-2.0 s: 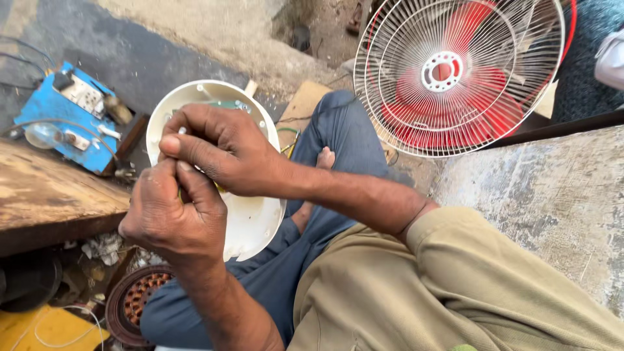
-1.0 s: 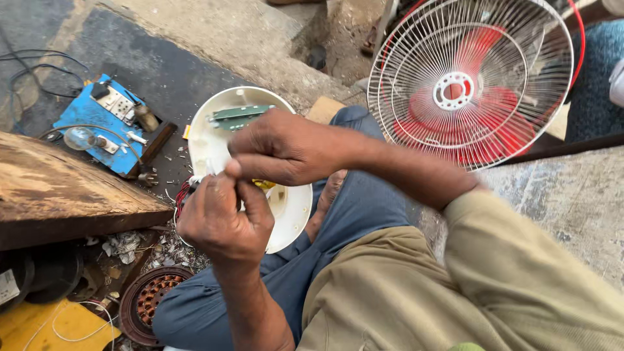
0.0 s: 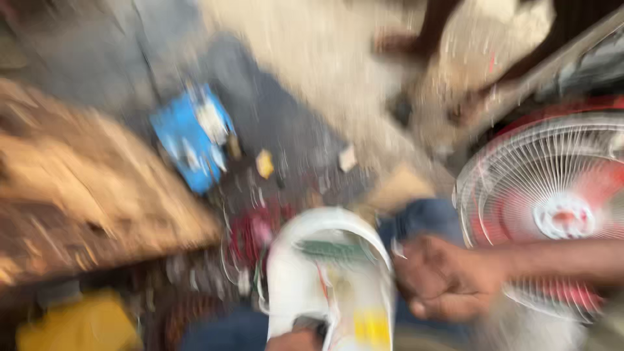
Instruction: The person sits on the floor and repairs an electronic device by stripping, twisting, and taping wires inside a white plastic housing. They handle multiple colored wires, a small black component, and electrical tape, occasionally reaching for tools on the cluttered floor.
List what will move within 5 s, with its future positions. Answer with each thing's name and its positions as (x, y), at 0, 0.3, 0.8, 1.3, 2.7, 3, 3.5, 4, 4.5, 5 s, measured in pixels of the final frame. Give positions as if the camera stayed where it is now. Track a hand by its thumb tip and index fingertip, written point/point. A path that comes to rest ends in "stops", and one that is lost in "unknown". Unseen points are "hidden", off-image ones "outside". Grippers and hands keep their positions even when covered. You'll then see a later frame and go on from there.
white plastic fan base housing with stand: (330, 283) (302, 249) (296, 322) outside stops
yellow and black wires: hidden hidden (357, 330) (357, 330) (331, 341) (333, 325) (314, 335) (312, 339) (316, 338) (314, 345)
red wire: hidden hidden (346, 300) (335, 297) (238, 297) (307, 325) (307, 325) (307, 325) hidden hidden
left hand: outside (341, 312)/(335, 309) (336, 310)/(342, 303) (325, 315)/(332, 304) (219, 299)/(234, 285) (271, 338)/(278, 322) (344, 313)/(328, 306) (332, 308)/(325, 307) (337, 307)/(332, 307) (335, 312)/(329, 316)
right hand: (412, 309)/(444, 291) (430, 241)/(434, 243) (334, 320)/(326, 315) (348, 292)/(342, 276) (334, 303)/(348, 302) (341, 288)/(352, 287) (348, 288)/(361, 289) (348, 289)/(355, 289) (353, 287)/(358, 281) (347, 312)/(346, 283)

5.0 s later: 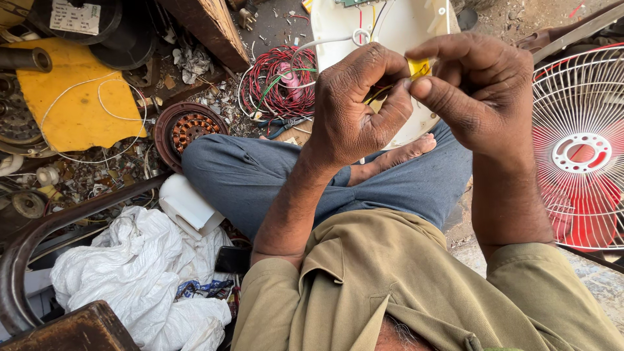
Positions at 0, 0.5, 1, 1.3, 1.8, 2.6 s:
yellow and black wires: (380, 93) (372, 98) (383, 96) (392, 87) (387, 85) (387, 85)
left hand: (403, 82)/(400, 78) (392, 88)/(392, 87) (399, 90)/(398, 88) (412, 87)/(416, 67) (414, 78)/(415, 71) (415, 78)/(418, 69)
right hand: (416, 83)/(422, 61) (432, 76)/(424, 70) (421, 89)/(431, 75) (435, 65)/(444, 76) (436, 91)/(450, 57) (445, 74)/(459, 61)

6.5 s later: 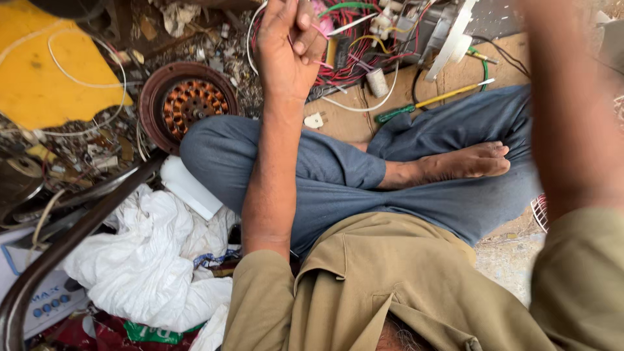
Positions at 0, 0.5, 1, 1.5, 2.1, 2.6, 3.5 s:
black capacitor with pink leads: (328, 51) (384, 160) (393, 195) (400, 202) (400, 199) hidden hidden
left hand: outside/(294, 3) (350, 89)/(358, 114) (396, 114)/(394, 144) (402, 120)/(410, 149) (398, 122)/(408, 149) (352, 40)/(355, 49) (383, 69)/(383, 53)
right hand: (396, 20)/outside (386, 165)/(389, 139) (396, 210)/(400, 184) (400, 223)/(404, 185) (406, 221)/(400, 183) (362, 118)/(371, 92) (401, 67)/(397, 71)

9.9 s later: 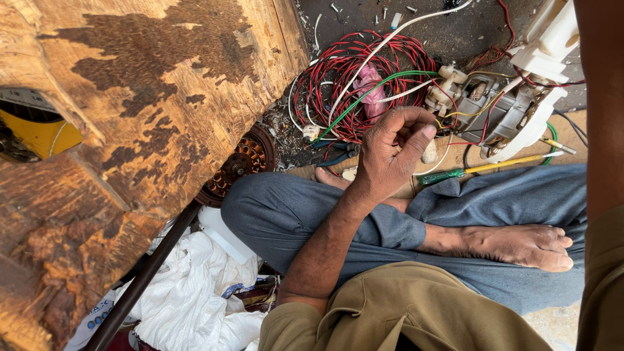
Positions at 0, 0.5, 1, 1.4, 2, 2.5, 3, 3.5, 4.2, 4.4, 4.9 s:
black capacitor with pink leads: hidden hidden hidden outside outside hidden hidden hidden (353, 267) stops
left hand: (432, 131)/(430, 118) (427, 129)/(426, 118) (413, 124)/(415, 110) (413, 184)/(421, 173) (430, 198)/(428, 193) (436, 192)/(429, 186) (425, 192)/(422, 186) (438, 198)/(441, 187) (356, 110)/(336, 66) (358, 122)/(343, 96) unknown

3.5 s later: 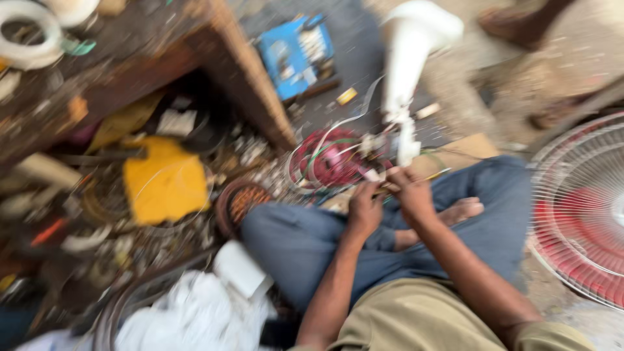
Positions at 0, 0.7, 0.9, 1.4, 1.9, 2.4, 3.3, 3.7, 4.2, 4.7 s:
white cylindrical capacitor: (371, 175) (371, 175) (371, 175) hidden hidden hidden (349, 224) (335, 236) hidden hidden
left hand: (385, 192)/(382, 181) (319, 130)/(307, 113) (324, 151)/(313, 136) unknown
right hand: (392, 169)/(387, 171) (448, 175)/(451, 176) (422, 193)/(427, 188) (365, 185)/(368, 176) (357, 172)/(358, 167) (352, 173)/(350, 174) (365, 154)/(361, 162) (367, 157)/(365, 166) (386, 185)/(386, 181) (398, 178)/(398, 180)

